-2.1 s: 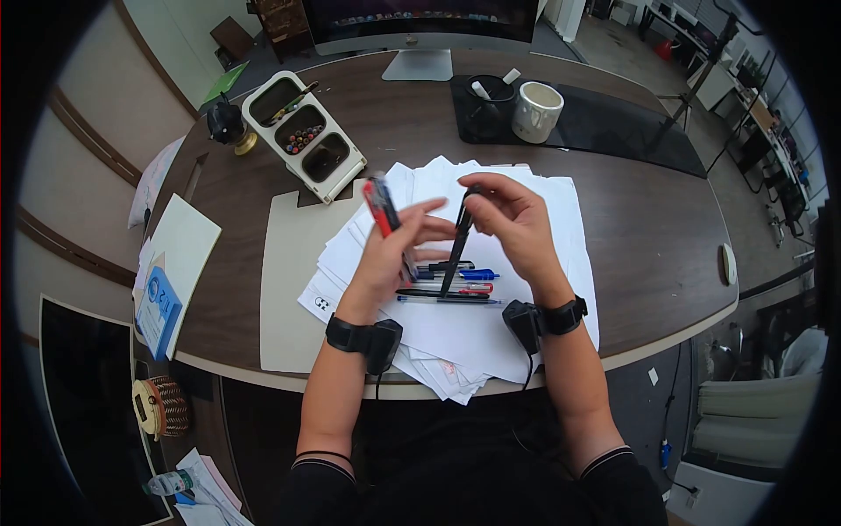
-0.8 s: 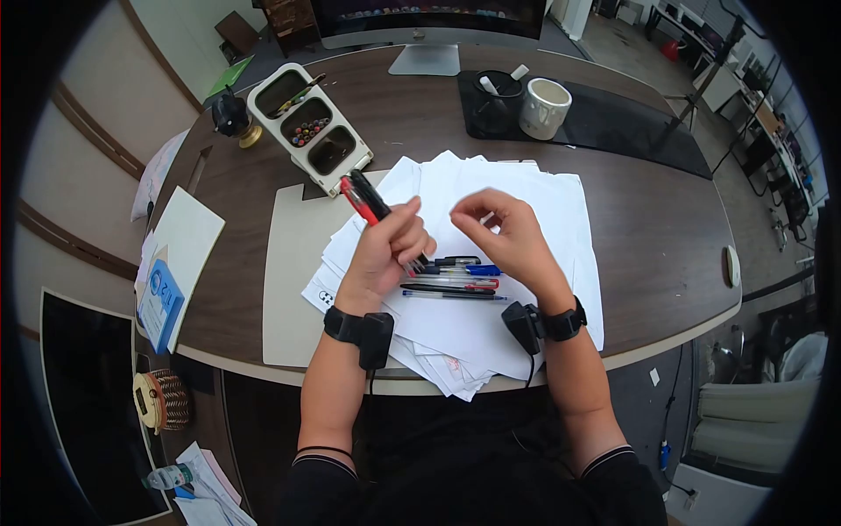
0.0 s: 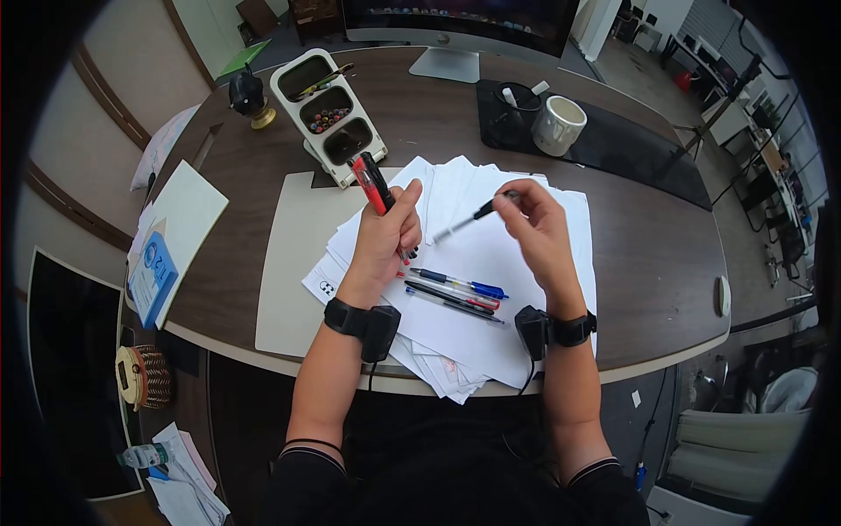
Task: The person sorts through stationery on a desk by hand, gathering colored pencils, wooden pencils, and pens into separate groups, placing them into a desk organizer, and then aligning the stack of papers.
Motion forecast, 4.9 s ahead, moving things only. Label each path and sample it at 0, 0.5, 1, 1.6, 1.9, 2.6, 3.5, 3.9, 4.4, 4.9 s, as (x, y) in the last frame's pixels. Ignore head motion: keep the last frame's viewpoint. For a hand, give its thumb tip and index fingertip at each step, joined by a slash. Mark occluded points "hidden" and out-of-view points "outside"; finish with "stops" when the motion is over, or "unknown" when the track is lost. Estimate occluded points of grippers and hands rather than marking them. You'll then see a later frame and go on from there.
bunch of pens: (384, 208) (429, 222) (450, 240) (373, 208) (377, 207) (417, 219) (399, 209) (389, 207) (438, 231) (434, 226)
clear pen with black cap: (476, 216) (467, 232) (462, 232) hidden hidden hidden hidden hidden hidden hidden
blue retractable pen: (460, 283) (460, 283) (460, 283) (462, 282) (492, 218) (501, 212) (416, 197) (400, 194) (453, 225) (449, 221)
clear pen with red cap: (449, 291) (449, 291) (449, 291) (449, 291) (449, 291) (449, 291) (449, 291) (473, 234) (495, 234) (470, 218)
left hand: (416, 184)/(398, 214) (461, 210)/(459, 230) (481, 242)/(464, 258) (397, 180)/(385, 207) (389, 175)/(388, 197) (441, 198)/(453, 210) (427, 193)/(430, 216) (406, 176)/(410, 211) (471, 231)/(479, 218) (472, 235)/(460, 228)
right hand: (497, 201)/(498, 197) (480, 207)/(477, 199) (468, 212)/(474, 190) (478, 293)/(481, 283) (493, 221)/(485, 219) (495, 199)/(485, 201) (482, 246)/(481, 243) (487, 245)/(488, 239) (485, 217)/(488, 203) (472, 227)/(470, 189)

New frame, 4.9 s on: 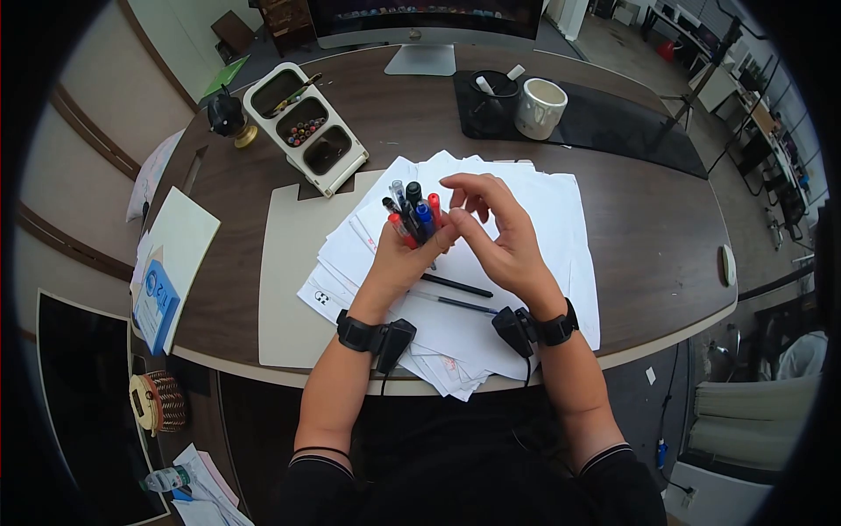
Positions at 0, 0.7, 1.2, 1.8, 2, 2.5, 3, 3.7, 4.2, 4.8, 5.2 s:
bunch of pens: (417, 226) (471, 233) (473, 228) (469, 240) (377, 203) (352, 206) (391, 213) (434, 236) (433, 233) (378, 204) (374, 205)
slim black pen: (451, 283) (451, 283) (451, 283) (451, 283) (451, 283) (458, 213) (459, 219) (464, 237) (455, 228) (390, 192) hidden
clear pen with blue end: (451, 301) (451, 301) (451, 301) (451, 301) (451, 301) (451, 301) (451, 301) (451, 301) (451, 301) (448, 301) (449, 254)
left hand: (456, 231)/(443, 225) (470, 272)/(464, 231) (483, 267)/(470, 206) (485, 268)/(475, 259) (416, 207)/(411, 229) (368, 174)/(376, 198) (407, 200)/(419, 203) (471, 252)/(476, 241) (465, 247)/(463, 252) (406, 189)/(408, 208) (391, 184)/(400, 203)
right hand: (451, 224)/(445, 185) (430, 251)/(443, 242) (435, 244)/(450, 236) (427, 266)/(433, 230) (468, 207)/(467, 202) (475, 234)/(479, 231) (480, 203)/(470, 205) (459, 204)/(460, 183) (452, 210)/(450, 178) (452, 304)/(456, 294) (457, 259)/(437, 219)

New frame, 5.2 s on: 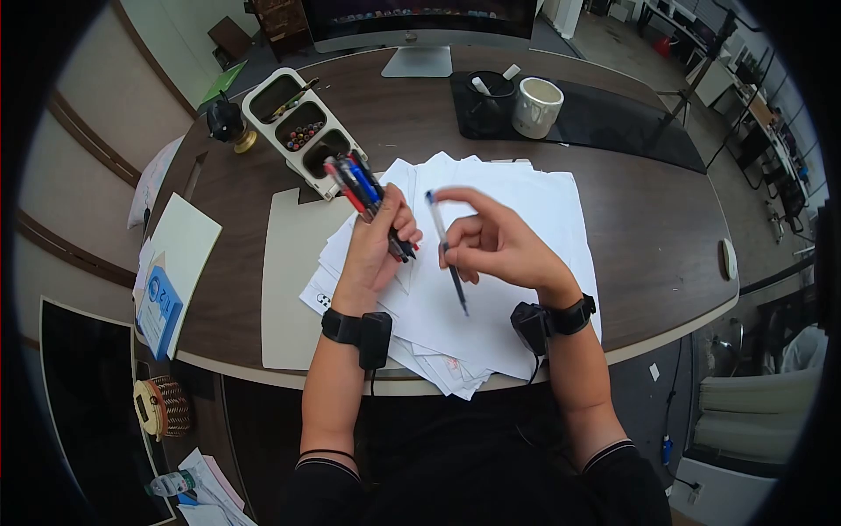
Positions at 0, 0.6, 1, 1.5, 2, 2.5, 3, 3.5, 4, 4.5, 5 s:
bunch of pens: (373, 206) (407, 219) (403, 218) (438, 235) (453, 254) (478, 256) (362, 167) (346, 165) (335, 158) stops
clear pen with blue end: (448, 254) (428, 224) (418, 217) hidden hidden hidden hidden hidden hidden hidden hidden
left hand: (389, 186)/(399, 205) (393, 191)/(430, 209) (409, 196)/(424, 211) (478, 281)/(464, 257) (464, 307)/(464, 247) (477, 318)/(474, 295) (382, 149)/(382, 172) (360, 143)/(360, 154) (338, 143)/(360, 141) (351, 153)/(377, 148) (359, 161)/(376, 154)
right hand: (456, 258)/(435, 219) (443, 247)/(430, 242) (440, 250)/(425, 223) (433, 278)/(432, 188) (425, 289)/(420, 254) (440, 282)/(450, 273) (501, 199)/(492, 200) (494, 210)/(492, 212) (491, 213)/(489, 214) stops

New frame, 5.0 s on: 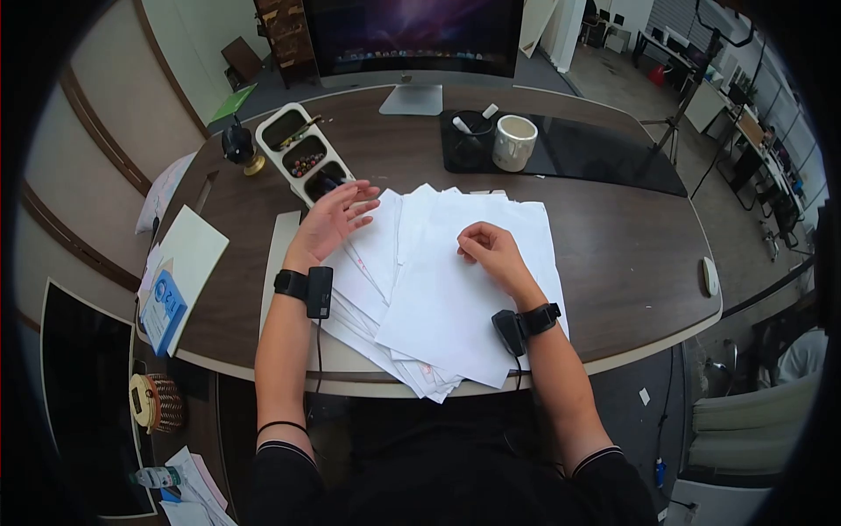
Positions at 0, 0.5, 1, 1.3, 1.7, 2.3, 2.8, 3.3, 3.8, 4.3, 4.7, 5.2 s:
stack of white papers: (440, 285) (440, 285) (437, 287) (434, 285) (429, 277) (434, 300) (427, 306) (421, 314) (425, 299) (432, 304) (428, 301) (435, 239)
left hand: (351, 189)/(366, 184) (304, 306)/(310, 313) (337, 309)/(338, 313) (362, 296)/(349, 279) (369, 294)/(360, 261) (365, 309)/(367, 287) (377, 314)/(354, 281) (369, 324)/(361, 291) (374, 321)/(366, 282) (386, 312)/(378, 279) (391, 310)/(383, 277) (380, 303)/(370, 257)
right hand: (461, 240)/(460, 241) (541, 212)/(536, 211) (537, 266)/(544, 258) (526, 257)/(528, 243) (504, 258)/(500, 239) (506, 256)/(502, 249) (531, 264)/(540, 265) (522, 282)/(529, 283) (527, 239)/(522, 236) (502, 260)/(506, 248) (490, 261)/(491, 254) (515, 266)/(513, 230)

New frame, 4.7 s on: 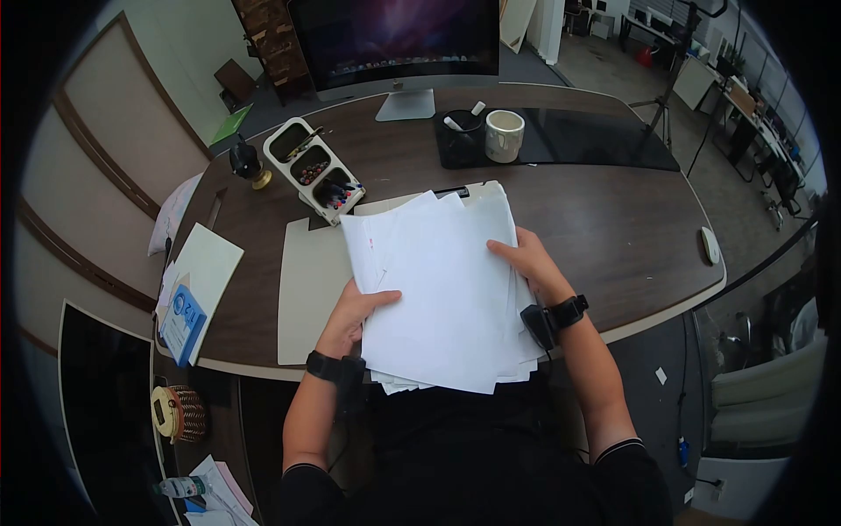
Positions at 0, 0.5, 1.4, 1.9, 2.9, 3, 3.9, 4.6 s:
stack of white papers: (436, 289) (435, 228) (443, 226) (446, 225) (442, 217) (438, 227) (439, 283) (435, 283)
left hand: (401, 296)/(392, 268) (389, 284)/(378, 244) (388, 225)/(344, 197) (372, 221)/(334, 202) (370, 203)/(350, 181) (371, 205)/(361, 185) (378, 263)/(383, 258) (379, 255)/(386, 257)
right hand: (489, 244)/(491, 239) (507, 241)/(504, 211) (503, 203)/(505, 184) (517, 176)/(514, 169) (527, 140)/(493, 156) (517, 141)/(486, 156) (505, 267)/(507, 267) (492, 267)/(490, 267)

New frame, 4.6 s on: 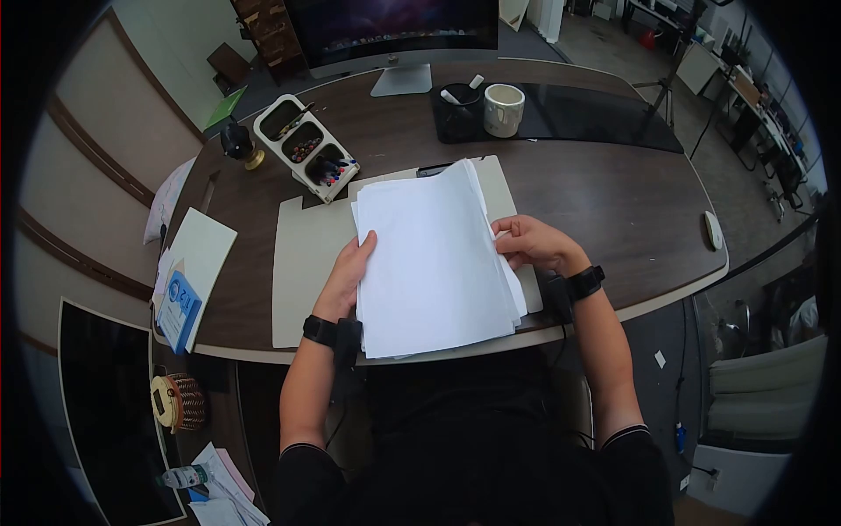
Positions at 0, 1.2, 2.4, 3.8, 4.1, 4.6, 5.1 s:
stack of white papers: (432, 260) (434, 182) (447, 183) (449, 191) (450, 192) (454, 176) (451, 194)
left hand: (374, 232)/(381, 234) (362, 197)/(329, 171) (379, 222)/(371, 209) (365, 192)/(343, 170) (368, 190)/(349, 170) (371, 199)/(350, 166) (370, 205)/(355, 186)
right hand: (492, 245)/(490, 244) (504, 174)/(506, 145) (544, 179)/(520, 165) (536, 144)/(538, 121) (545, 135)/(540, 120) (564, 133)/(549, 123) (547, 138)/(567, 88)

